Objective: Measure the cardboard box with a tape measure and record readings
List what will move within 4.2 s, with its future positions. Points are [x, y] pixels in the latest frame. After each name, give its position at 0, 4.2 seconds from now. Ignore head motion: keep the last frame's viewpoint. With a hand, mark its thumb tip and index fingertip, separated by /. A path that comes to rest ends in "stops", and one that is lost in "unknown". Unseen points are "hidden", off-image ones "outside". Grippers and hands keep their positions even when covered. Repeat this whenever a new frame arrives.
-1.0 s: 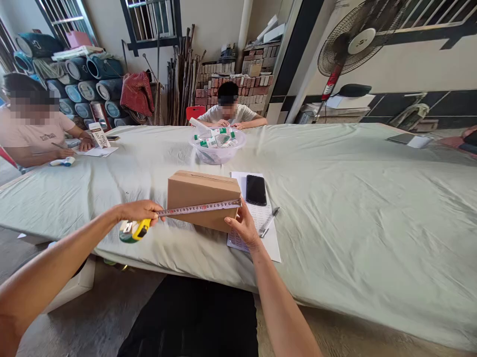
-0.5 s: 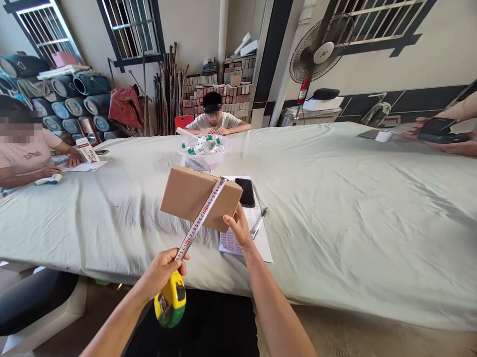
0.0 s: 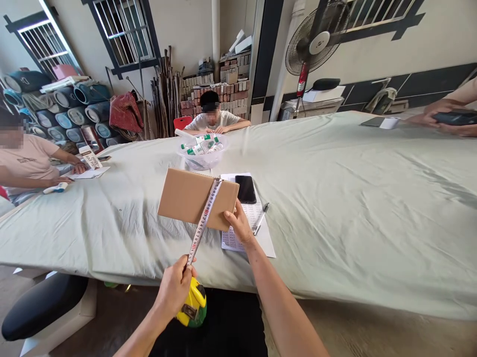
brown cardboard box: [198, 199] [179, 190]
right hand: [226, 211]/[230, 192] [276, 201]/[265, 197]

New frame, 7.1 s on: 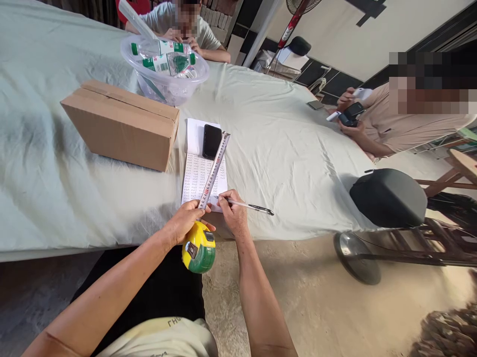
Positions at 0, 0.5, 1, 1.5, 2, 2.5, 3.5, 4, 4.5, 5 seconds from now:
yellow and green tape measure: [198, 247] [198, 248] [199, 248] [198, 249] [199, 248] [199, 248] [198, 248] [198, 248] [195, 252] [142, 292]
clear pen with black cap: [247, 204] [249, 206] [249, 205] [249, 206] [247, 204] [251, 206] [249, 205] [249, 205] [253, 211] [224, 193]
left hand: [208, 211]/[209, 210] [207, 211]/[209, 210] [208, 211]/[209, 210] [209, 212]/[209, 210] [210, 211]/[210, 210] [210, 212]/[210, 210] [209, 212]/[210, 211] [208, 211]/[210, 211] [210, 216]/[212, 216] [163, 236]/[167, 239]
right hand: [221, 198]/[220, 201] [223, 197]/[222, 201] [222, 198]/[221, 201] [225, 197]/[223, 201] [223, 197]/[222, 200] [225, 197]/[224, 201] [225, 197]/[224, 201] [225, 198]/[224, 202] [234, 194]/[230, 194] [231, 184]/[226, 173]

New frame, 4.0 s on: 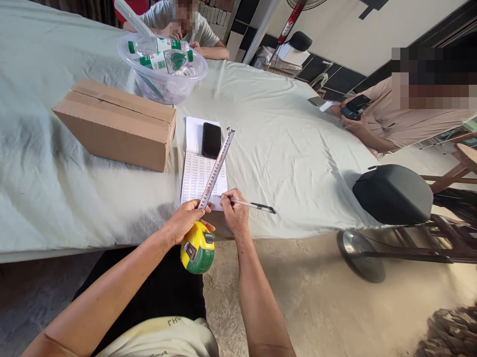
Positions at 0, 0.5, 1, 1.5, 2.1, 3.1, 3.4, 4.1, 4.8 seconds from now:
brown cardboard box: [116, 124] [116, 124] [116, 124] [116, 124] [106, 159] [121, 161] [122, 175] [139, 187] [135, 186]
yellow and green tape measure: [198, 248] [194, 251] [141, 293] [93, 310] [72, 329] [28, 329] outside outside outside
clear pen with black cap: [248, 203] [253, 210] [223, 192] [209, 177] stops
left hand: [207, 211]/[208, 210] [209, 216]/[211, 215] [161, 236]/[165, 239] [118, 244]/[122, 248] [104, 261]/[111, 263] [86, 253]/[101, 256] [24, 246]/[30, 262] [1, 188]/[25, 201] [14, 207]/[14, 224]
right hand: [225, 197]/[223, 201] [233, 192]/[229, 193] [231, 183]/[225, 172] [148, 167]/[180, 118] [145, 187]/[162, 147] [154, 177]/[174, 132] [163, 193]/[177, 136] [175, 196]/[185, 150] [173, 197]/[184, 153]

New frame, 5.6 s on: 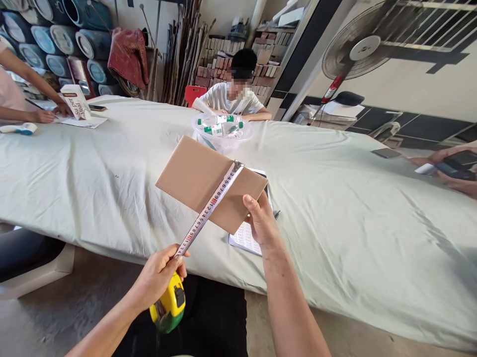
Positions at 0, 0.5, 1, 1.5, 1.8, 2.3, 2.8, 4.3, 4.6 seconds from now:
brown cardboard box: [211, 184] [202, 176] stops
yellow and green tape measure: [168, 303] [171, 309] [221, 291] [239, 292] [234, 288] stops
clear pen with black cap: [277, 213] [277, 213] [277, 213] [325, 237] [312, 247] [305, 252] [303, 251] [310, 252] [308, 253]
left hand: [185, 255]/[191, 257] [192, 260]/[194, 264] [243, 251]/[243, 247] [259, 259]/[259, 251] stops
right hand: [245, 194]/[250, 178] [207, 202]/[240, 175] [281, 216]/[270, 208] [310, 241]/[308, 237] [281, 245]/[280, 247] [277, 249]/[274, 251] [276, 248]/[273, 252] [281, 248]/[277, 251] [280, 248]/[277, 251]

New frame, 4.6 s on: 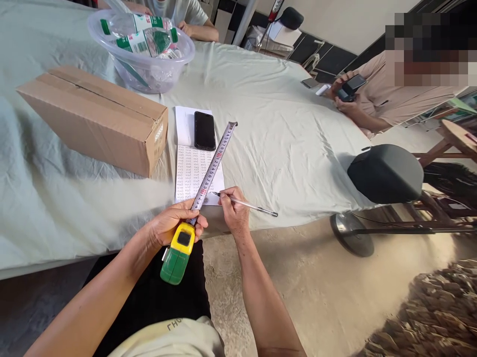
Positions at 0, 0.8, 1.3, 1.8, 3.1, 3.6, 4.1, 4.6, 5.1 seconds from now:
brown cardboard box: [98, 121] [98, 121] [98, 121] [98, 121] [98, 121] [98, 121] [98, 121] [94, 145] [102, 135]
yellow and green tape measure: [177, 253] [178, 253] [178, 254] [178, 253] [168, 267] [136, 265] [84, 292] [64, 334] [91, 321]
clear pen with black cap: [245, 203] [245, 204] [248, 205] [245, 204] hidden [221, 167] stops
left hand: [202, 215]/[203, 208] [202, 216]/[205, 206] [201, 216]/[202, 208] [201, 217]/[205, 206] [193, 228]/[201, 224] [159, 236]/[165, 238] [103, 250]/[110, 251] [93, 261]/[101, 262] [108, 248]/[114, 248]
right hand: [224, 194]/[221, 198] [225, 195]/[222, 199] [227, 195]/[224, 200] [225, 195]/[222, 199] [226, 164]/[227, 147] unknown

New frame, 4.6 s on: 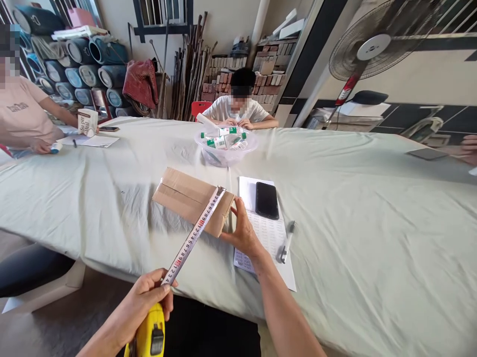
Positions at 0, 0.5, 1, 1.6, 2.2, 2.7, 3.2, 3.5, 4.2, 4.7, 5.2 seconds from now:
brown cardboard box: [194, 201] [200, 196] [199, 210] [204, 216] [206, 204] [224, 186] [215, 194] [196, 191] stops
yellow and green tape measure: [150, 332] [163, 337] [120, 294] [106, 217] [146, 281] [188, 301] [182, 321] [199, 311] [241, 322] [226, 308] [225, 307]
clear pen with black cap: [287, 242] [287, 242] [287, 242] [287, 242] [287, 242] [287, 242] [287, 242] [287, 242] [296, 260] [327, 298] [321, 295]
left hand: [176, 283]/[177, 288] [185, 278]/[186, 281] [160, 258]/[159, 266] [144, 209]/[139, 215] [173, 242]/[174, 247] [198, 255]/[203, 258] [203, 266]/[204, 270] [219, 260]/[217, 266] [268, 278]/[275, 275] [262, 277]/[272, 280] [261, 277]/[268, 279]
right hand: [217, 230]/[238, 198] [217, 229]/[239, 195] [228, 229]/[235, 195] [234, 234]/[235, 197] [232, 223]/[244, 193] [253, 211]/[257, 191] [224, 226]/[248, 191] [247, 213]/[246, 201] [311, 257]/[301, 252] [294, 275]/[293, 275] [288, 277]/[286, 278]

